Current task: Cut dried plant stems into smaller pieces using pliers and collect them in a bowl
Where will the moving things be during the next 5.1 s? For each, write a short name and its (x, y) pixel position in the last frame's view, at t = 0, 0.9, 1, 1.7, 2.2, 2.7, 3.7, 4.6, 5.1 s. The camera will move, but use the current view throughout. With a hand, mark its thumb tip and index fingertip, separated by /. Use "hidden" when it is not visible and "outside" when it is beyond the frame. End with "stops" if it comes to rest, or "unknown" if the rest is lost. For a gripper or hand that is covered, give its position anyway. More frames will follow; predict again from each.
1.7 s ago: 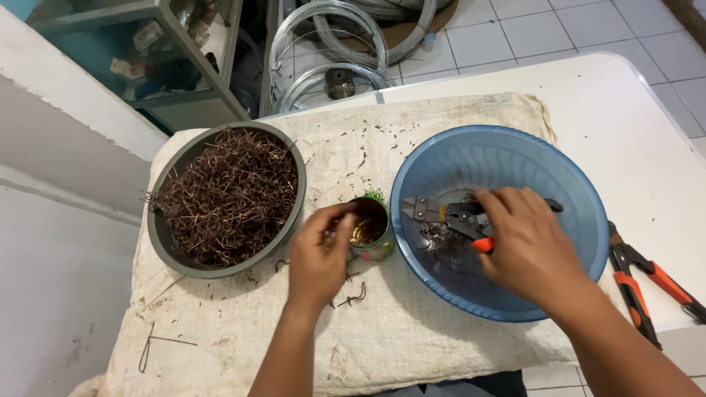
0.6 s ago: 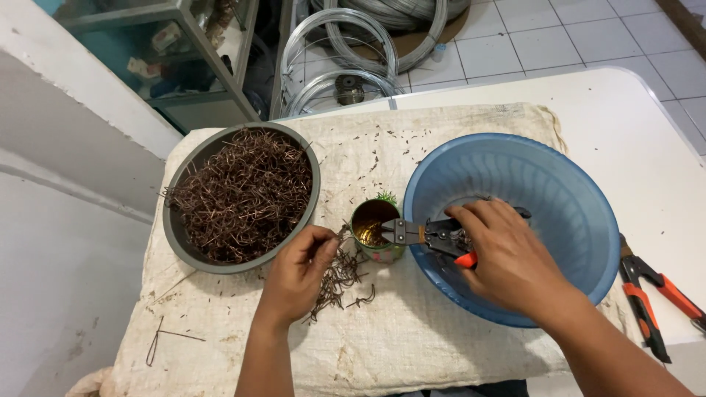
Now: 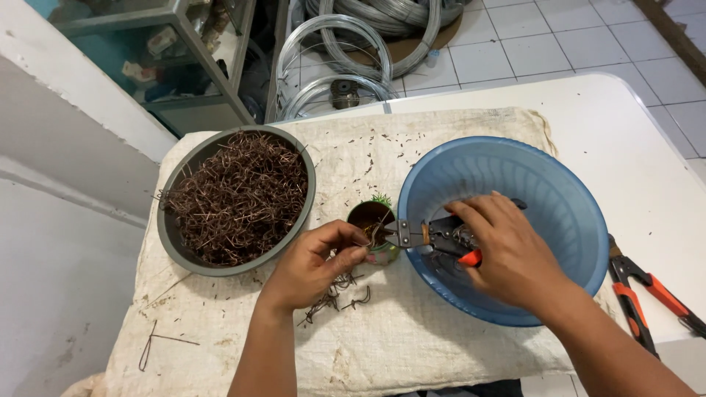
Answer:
black and orange cutting pliers with banded head: (437, 235) (436, 238) (435, 239) (428, 230) (403, 238) (408, 243) (463, 229) (479, 230) (458, 235)
bent brown wiry stem piece: (374, 235) (374, 241) (374, 242) (366, 233) hidden hidden (367, 204) hidden hidden
left hand: (367, 255)/(368, 248) (360, 240)/(368, 245) (360, 242)/(369, 247) (356, 233)/(365, 231) (354, 218)/(373, 219) (333, 194)/(363, 229) (394, 200)/(397, 191) (342, 239)/(346, 233) (345, 268)/(345, 273)
right hand: (463, 265)/(452, 207) (466, 265)/(446, 212) (460, 264)/(442, 212) (458, 258)/(440, 203) (432, 265)/(415, 234) (428, 265)/(418, 249) (472, 255)/(469, 222) (479, 255)/(482, 220) (460, 264)/(466, 224)

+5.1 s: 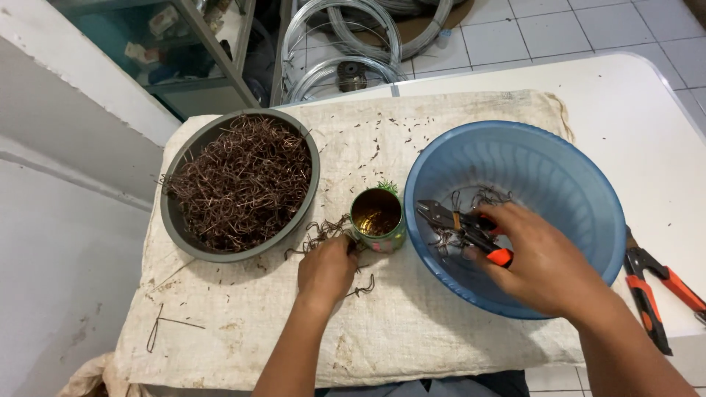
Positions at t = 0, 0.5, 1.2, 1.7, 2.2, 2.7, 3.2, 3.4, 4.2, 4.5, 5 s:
black and orange cutting pliers with banded head: (467, 225) (460, 227) (442, 229) (433, 232) (433, 230) (426, 240) (430, 237) (429, 238) (411, 238) (412, 243) (421, 230)
bent brown wiry stem piece: hidden (345, 224) (345, 222) (373, 221) (375, 222) (370, 231) (368, 227) (369, 228) hidden hidden hidden
left hand: (349, 256)/(349, 262) (351, 239)/(343, 232) (348, 230)/(345, 209) (362, 231)/(365, 217) (370, 247)/(373, 213) (354, 231)/(362, 233) (351, 224)/(362, 224) (354, 228)/(360, 232) (354, 210)/(379, 212) (343, 193)/(365, 228) (337, 181)/(364, 201)
right hand: (469, 255)/(475, 214) (463, 256)/(466, 220) (466, 268)/(458, 213) (457, 268)/(448, 214) (456, 266)/(450, 213) (448, 265)/(435, 217) (460, 263)/(441, 212) (452, 266)/(440, 213) (440, 265)/(427, 234) (435, 265)/(427, 241) (445, 263)/(437, 224)

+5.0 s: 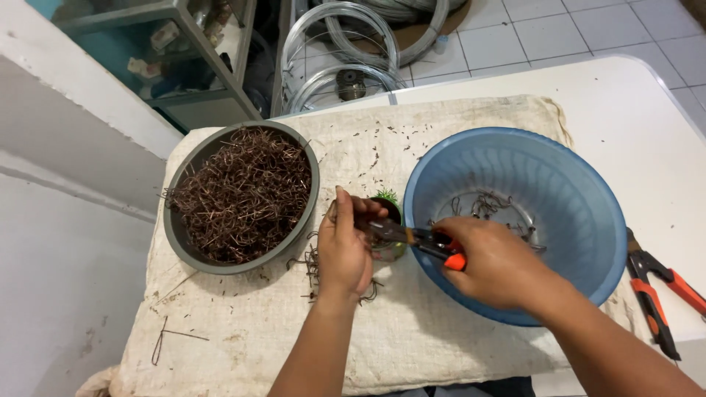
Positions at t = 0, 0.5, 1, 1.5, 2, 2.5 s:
black and orange cutting pliers with banded head: (420, 238) (467, 231) (484, 234) (453, 240) (451, 243) (443, 251)
left hand: (336, 192)/(363, 211) (398, 199)/(401, 202) (390, 226)/(393, 214) (355, 277)/(354, 271) (339, 249)/(344, 243) (327, 233)/(322, 218)
right hand: (445, 271)/(437, 232) (476, 263)/(472, 225) (488, 262)/(488, 222) (464, 267)/(460, 229) (462, 273)/(458, 232) (464, 280)/(451, 234)

